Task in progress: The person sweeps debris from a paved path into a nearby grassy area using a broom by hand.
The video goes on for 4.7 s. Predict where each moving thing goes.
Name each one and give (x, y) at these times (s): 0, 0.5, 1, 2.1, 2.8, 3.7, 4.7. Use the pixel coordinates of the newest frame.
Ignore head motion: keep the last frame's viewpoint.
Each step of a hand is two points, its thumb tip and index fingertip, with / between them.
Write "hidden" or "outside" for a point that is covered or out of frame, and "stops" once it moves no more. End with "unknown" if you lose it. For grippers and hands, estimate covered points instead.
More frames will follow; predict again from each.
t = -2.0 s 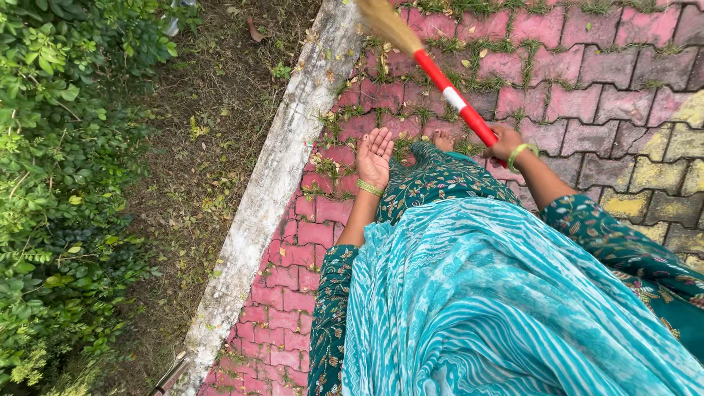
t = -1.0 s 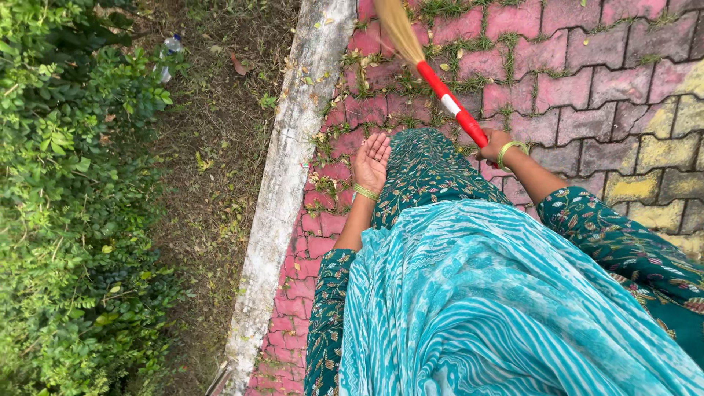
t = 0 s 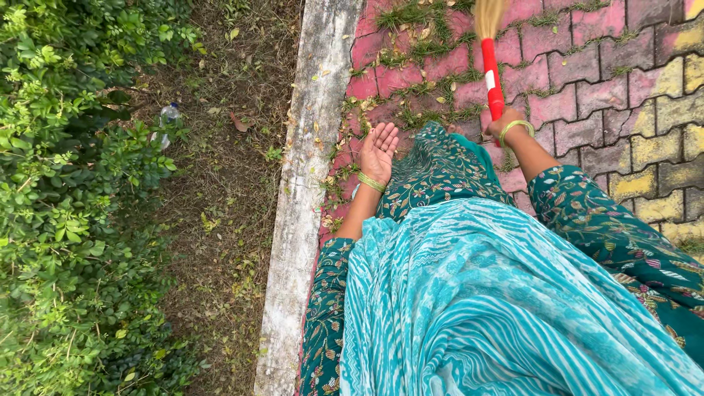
grass broom with red handle: (489, 57) (397, 90) (581, 12) outside outside outside outside
left hand: (370, 130)/(384, 123) (390, 92)/(402, 87) (429, 54)/(441, 53) outside outside outside outside
right hand: (482, 132)/(495, 120) (491, 140)/(478, 109) (560, 86)/(570, 78) (550, 62)/(541, 52) (623, 40)/(627, 45) outside outside

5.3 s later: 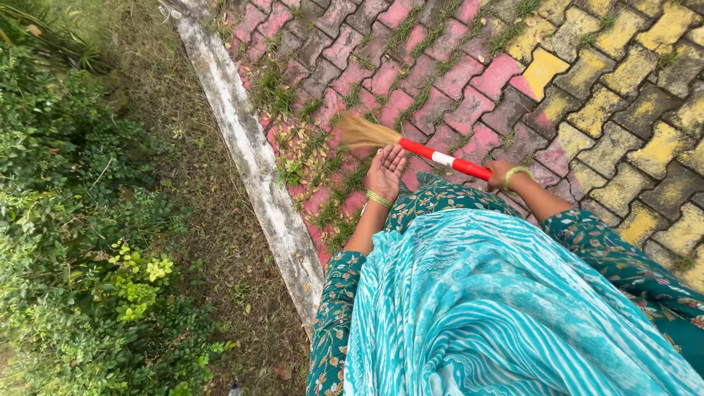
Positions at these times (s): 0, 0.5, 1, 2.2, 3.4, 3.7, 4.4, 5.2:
grass broom with red handle: (412, 146) (518, 114) (415, 143) (449, 70) outside (411, 39) outside outside
left hand: (378, 151)/(391, 145) (375, 158)/(388, 152) (378, 164)/(390, 159) (394, 93)/(406, 93) (352, 82)/(364, 77) (347, 76)/(356, 72) (356, 71)/(366, 68) (314, 27)/(324, 24)
right hand: (484, 192)/(480, 172) (520, 168)/(529, 165) (485, 191)/(476, 171) (518, 127)/(518, 109) (489, 40)/(491, 34) (466, 56)/(467, 52) (475, 29)/(477, 21) (427, 35)/(433, 29)

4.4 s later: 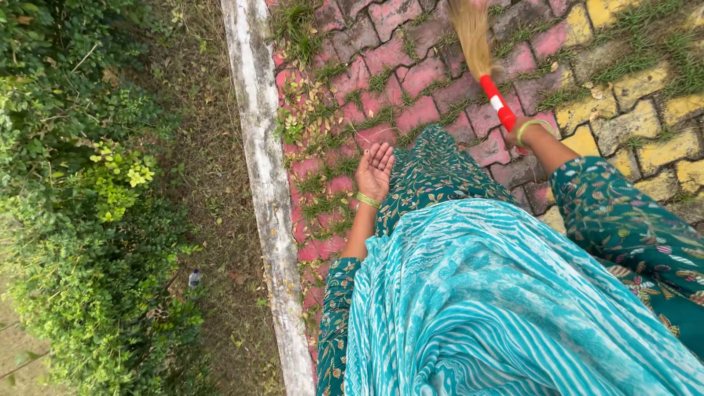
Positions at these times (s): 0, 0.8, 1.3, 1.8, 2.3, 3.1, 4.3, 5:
grass broom with red handle: (487, 82) (447, 72) (373, 62) (406, 50) (382, 12) (378, 6) outside outside
left hand: (365, 150)/(378, 143) (340, 82)/(354, 77) (326, 67)/(340, 62) (315, 69)/(330, 63) (319, 49)/(334, 42) (336, 20)/(352, 15) outside outside
right hand: (503, 150)/(514, 134) (454, 137)/(464, 127) (441, 126)/(442, 96) (432, 109)/(442, 101) (448, 79)/(454, 53) (456, 38)/(446, 23) outside outside

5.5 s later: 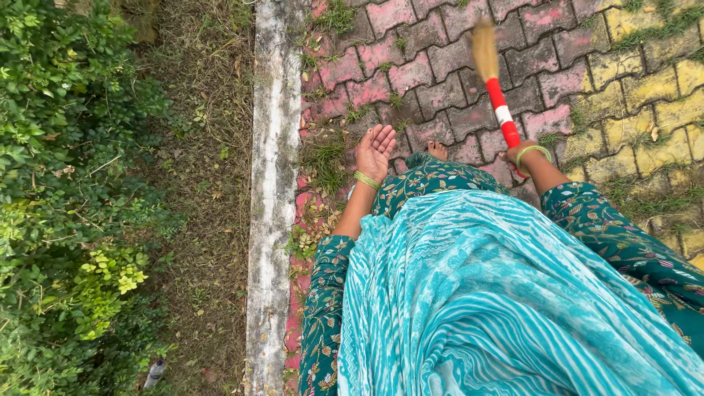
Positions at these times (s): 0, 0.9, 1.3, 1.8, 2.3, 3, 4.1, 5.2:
grass broom with red handle: (496, 92) (502, 54) (480, 47) outside outside outside outside outside
left hand: (368, 131)/(381, 125) (393, 97)/(405, 94) (397, 61)/(409, 61) outside outside outside outside outside
right hand: (496, 157)/(507, 160) (514, 126)/(522, 123) (497, 113)/(506, 112) (489, 63)/(496, 52) (466, 23)/(476, 22) outside outside outside

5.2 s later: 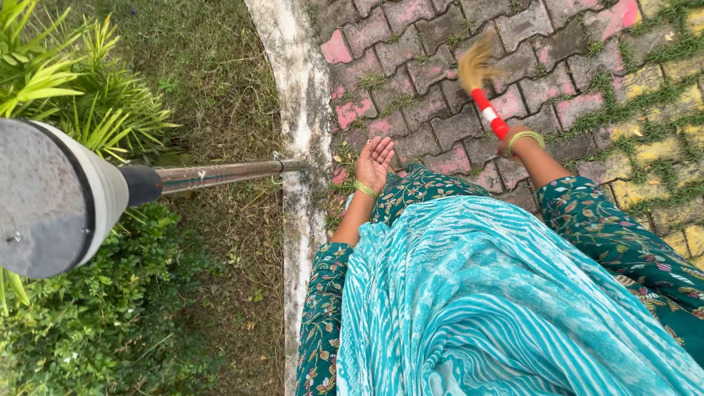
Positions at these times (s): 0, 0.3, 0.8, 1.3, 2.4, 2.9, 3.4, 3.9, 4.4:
grass broom with red handle: (481, 99) (392, 118) (469, 63) (382, 88) (401, 33) outside outside outside outside
left hand: (368, 141)/(380, 137) (353, 115)/(366, 113) (347, 98)/(361, 95) (334, 99)/(347, 95) (353, 41)/(365, 39) (350, 51)/(363, 49) (332, 4)/(344, 4) outside outside
right hand: (495, 152)/(509, 141) (451, 155)/(451, 142) (480, 126)/(493, 123) (435, 126)/(438, 115) (460, 67)/(458, 59) (497, 32)/(503, 28) (446, 40)/(448, 33) outside (403, 17)/(397, 13)

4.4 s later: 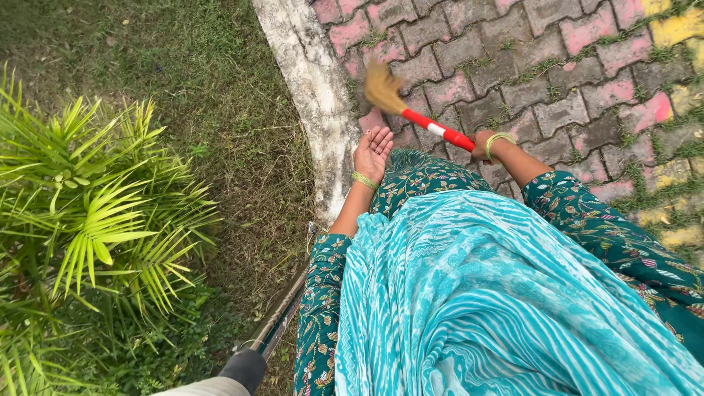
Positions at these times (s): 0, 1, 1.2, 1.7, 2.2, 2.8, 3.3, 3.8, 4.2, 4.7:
grass broom with red handle: (416, 118) (411, 72) (399, 68) outside (407, 25) outside outside outside outside outside
left hand: (368, 131)/(378, 128) (367, 86)/(378, 82) (372, 68)/(383, 65) (377, 48)/(388, 46) (384, 33)/(393, 32) outside outside outside outside outside
right hand: (476, 158)/(467, 147) (468, 109)/(468, 101) (489, 96)/(476, 78) (537, 20)/(548, 18) (482, 49)/(473, 44) outside outside outside outside outside

